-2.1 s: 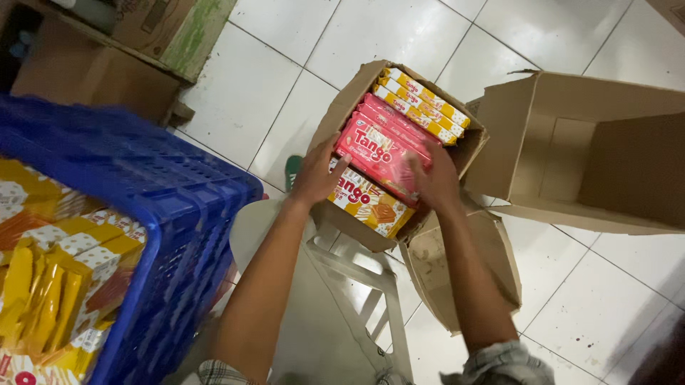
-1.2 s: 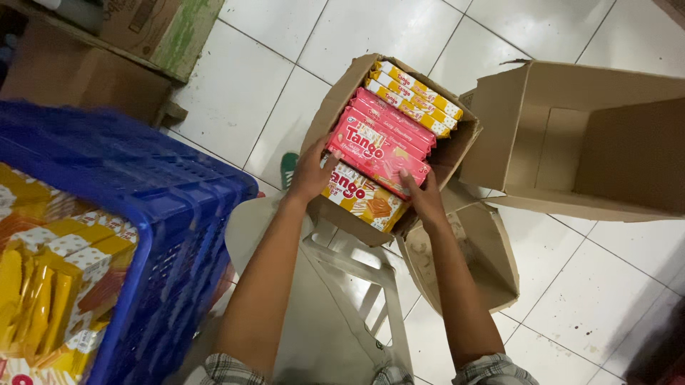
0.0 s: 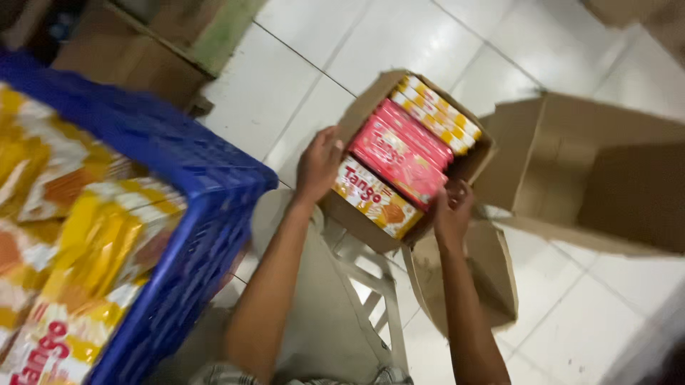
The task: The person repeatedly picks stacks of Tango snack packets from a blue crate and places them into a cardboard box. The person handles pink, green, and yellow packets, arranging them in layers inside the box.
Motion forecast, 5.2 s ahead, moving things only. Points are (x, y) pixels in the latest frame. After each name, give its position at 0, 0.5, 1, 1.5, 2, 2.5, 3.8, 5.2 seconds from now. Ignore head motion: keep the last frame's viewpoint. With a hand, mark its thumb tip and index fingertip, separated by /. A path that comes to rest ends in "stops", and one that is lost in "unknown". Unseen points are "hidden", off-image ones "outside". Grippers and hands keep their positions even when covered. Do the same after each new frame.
stack of pink Tango packets: hidden outside outside outside outside outside (427, 116) (415, 124)
left hand: (338, 148)/(333, 133) outside outside outside outside outside (330, 178)/(332, 159) (330, 180)/(333, 161)
right hand: (440, 190)/(461, 184) (199, 259)/(191, 249) outside outside outside outside (431, 144)/(444, 112) (411, 155)/(426, 116)

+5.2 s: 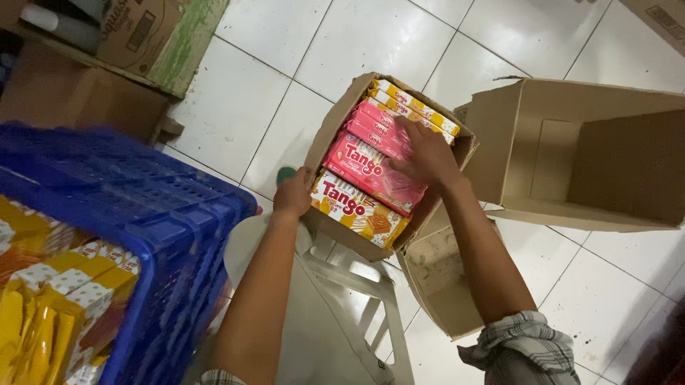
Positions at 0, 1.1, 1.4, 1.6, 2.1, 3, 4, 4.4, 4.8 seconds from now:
stack of pink Tango packets: (387, 132) (385, 130) (384, 129) (390, 145) stops
left hand: (308, 197)/(309, 176) (308, 195)/(307, 177) (308, 189)/(303, 173) (300, 184)/(297, 171) outside outside outside outside outside
right hand: (386, 165)/(397, 122) (372, 163)/(393, 115) (378, 164)/(395, 123) (367, 167)/(386, 128) (104, 323)/(97, 311) outside outside outside outside

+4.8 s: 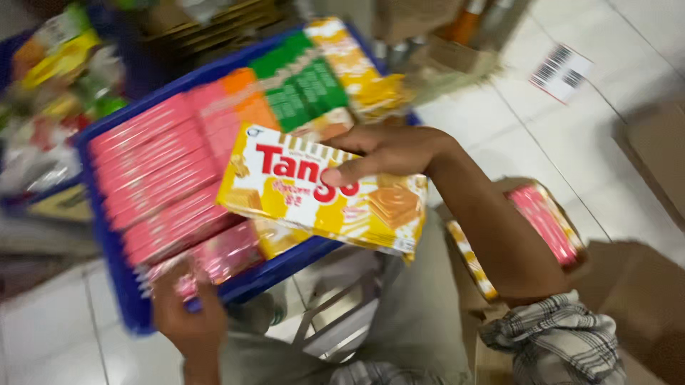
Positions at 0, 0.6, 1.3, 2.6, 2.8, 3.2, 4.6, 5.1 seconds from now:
stack of yellow Tango packets: (323, 189) (605, 205) (562, 204) (560, 204) (564, 203) (557, 205) stops
stack of yellow Tango packets: (324, 124) (324, 124) (324, 124) (324, 124) (324, 124) (324, 124) (324, 124) (281, 163)
left hand: (196, 279)/(192, 271) (469, 225)/(470, 211) (484, 207)/(466, 210) (482, 207)/(468, 207) (515, 205)/(492, 201) (517, 212)/(496, 202) (305, 299)/(310, 289) (133, 269)/(98, 251)
right hand: (329, 185)/(309, 190) (619, 220)/(602, 200) (568, 205)/(562, 197) (603, 210)/(605, 208) (595, 224)/(608, 224) (587, 229)/(604, 230) (445, 187)/(446, 172) (237, 194)/(246, 150)

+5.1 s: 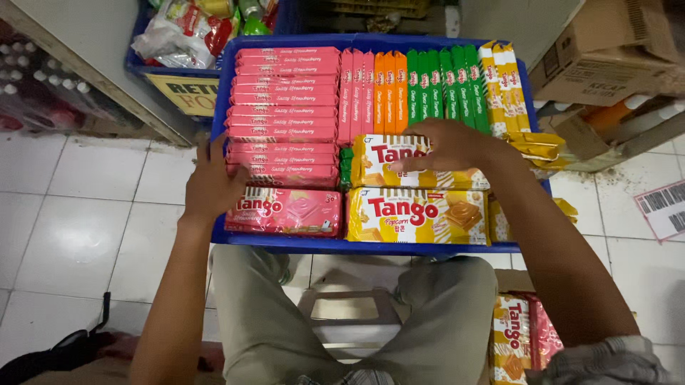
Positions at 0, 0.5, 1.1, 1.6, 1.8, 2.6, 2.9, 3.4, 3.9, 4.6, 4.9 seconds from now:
stack of yellow Tango packets: (417, 161) (418, 162) (414, 142) (532, 105) (601, 156) (629, 358) (606, 375) (583, 349) (584, 347) (596, 365) outside
left hand: (245, 176)/(227, 144) (247, 172)/(228, 142) (260, 174)/(243, 145) (296, 187)/(298, 173) (354, 220)/(355, 206) (545, 330)/(547, 323) (514, 306)/(509, 291) (510, 311)/(513, 297) (509, 306)/(510, 296) (508, 298)/(506, 291) (512, 300)/(509, 293)
right hand: (393, 172)/(407, 136) (388, 195)/(399, 164) (390, 166)/(390, 115) (530, 81)/(535, 81) (650, 153)/(654, 164) (676, 353)/(630, 362) (620, 360)/(602, 369) (589, 345)/(593, 340) (554, 368)/(614, 368) (555, 372)/outside (572, 382)/outside

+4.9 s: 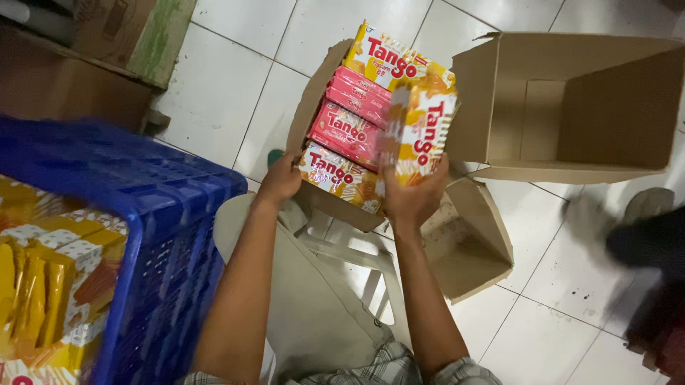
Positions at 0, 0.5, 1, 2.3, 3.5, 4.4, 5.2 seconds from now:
stack of yellow Tango packets: (420, 134) (426, 119) (419, 127) (417, 122) hidden hidden hidden
stack of yellow Tango packets: hidden hidden hidden hidden (50, 383) (58, 371) outside
left hand: (301, 172)/(301, 158) (302, 173)/(301, 160) (303, 175)/(302, 161) (301, 176)/(298, 161) outside outside outside
right hand: (387, 175)/(441, 160) (385, 152)/(455, 130) (399, 137)/(452, 130) (411, 135)/(440, 132) outside outside outside

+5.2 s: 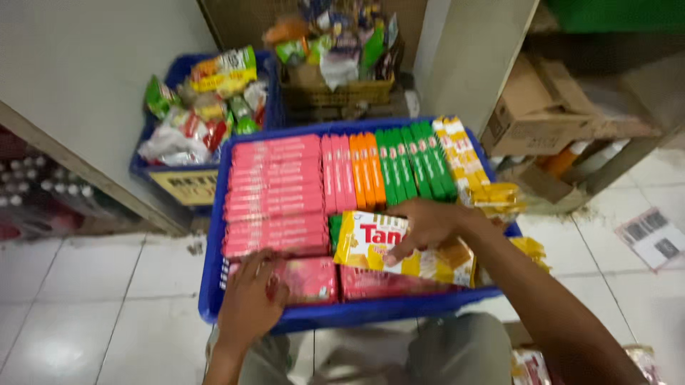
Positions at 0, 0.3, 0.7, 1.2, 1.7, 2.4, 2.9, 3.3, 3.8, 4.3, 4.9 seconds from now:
stack of yellow Tango packets: (405, 247) (414, 238) (433, 234) (474, 238) (534, 259) (625, 313) outside outside outside outside outside
left hand: (280, 292)/(283, 265) (283, 285)/(286, 262) (279, 290)/(282, 265) (284, 288)/(292, 274) (311, 296)/(320, 288) (470, 359)/(480, 358) (590, 375)/(580, 365) outside/(643, 368) outside outside/(638, 371) outside/(577, 376)
right hand: (388, 268)/(383, 248) (399, 251)/(401, 214) (410, 236)/(432, 237) (453, 220)/(469, 238) (515, 232)/(524, 262) (622, 285)/(652, 326) outside outside outside outside outside

